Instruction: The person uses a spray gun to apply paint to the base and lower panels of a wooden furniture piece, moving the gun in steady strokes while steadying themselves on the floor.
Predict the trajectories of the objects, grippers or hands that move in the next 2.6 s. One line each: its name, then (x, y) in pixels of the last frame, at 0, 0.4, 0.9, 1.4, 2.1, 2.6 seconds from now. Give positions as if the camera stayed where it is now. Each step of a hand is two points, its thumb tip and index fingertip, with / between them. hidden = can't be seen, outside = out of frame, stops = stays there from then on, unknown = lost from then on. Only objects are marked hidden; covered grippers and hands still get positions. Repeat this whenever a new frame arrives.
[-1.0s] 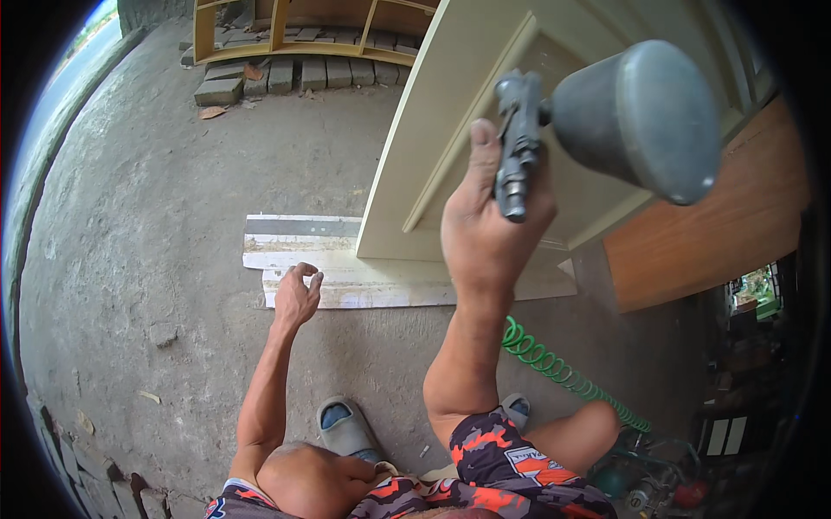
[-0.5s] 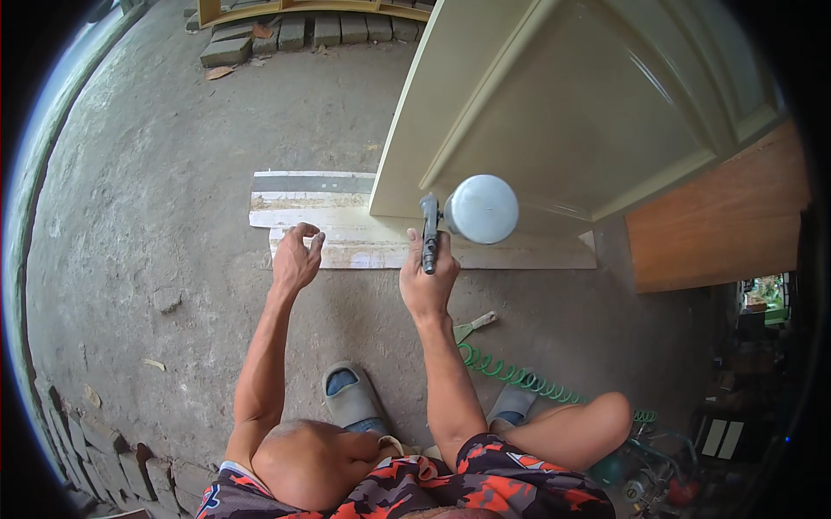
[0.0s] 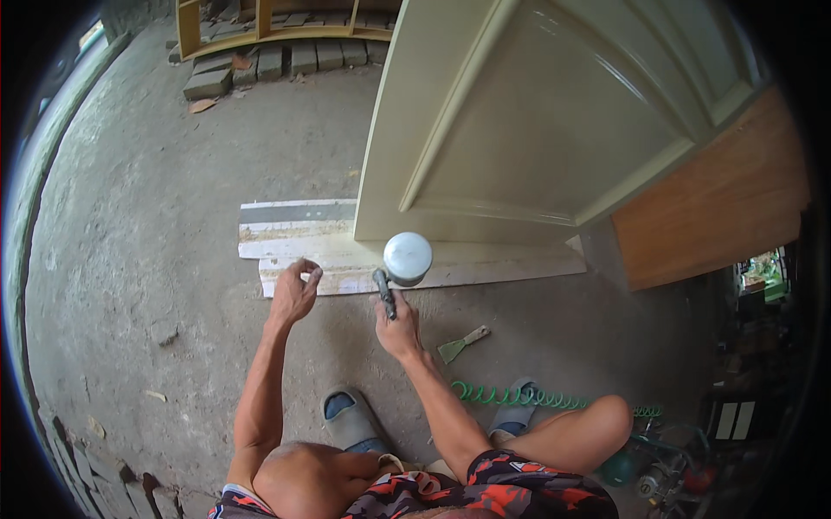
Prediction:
metal spray gun with paint cup: (397, 272) (382, 271) (393, 257) (371, 239) (665, 37) (741, 153)
green coiled air hose: (535, 397) (559, 395) (582, 400) (611, 406) (630, 326) (660, 332)
left hand: (318, 270)/(312, 271) (341, 280)/(341, 300) (322, 273)/(352, 284) (311, 240)/(306, 288) (353, 252)/(359, 292) (358, 263)/(360, 298)
right hand: (377, 295)/(385, 296) (369, 312)/(367, 299) (379, 317)/(374, 312) (369, 306)/(361, 297) (660, 22)/(632, 21) (726, 133)/(717, 149)

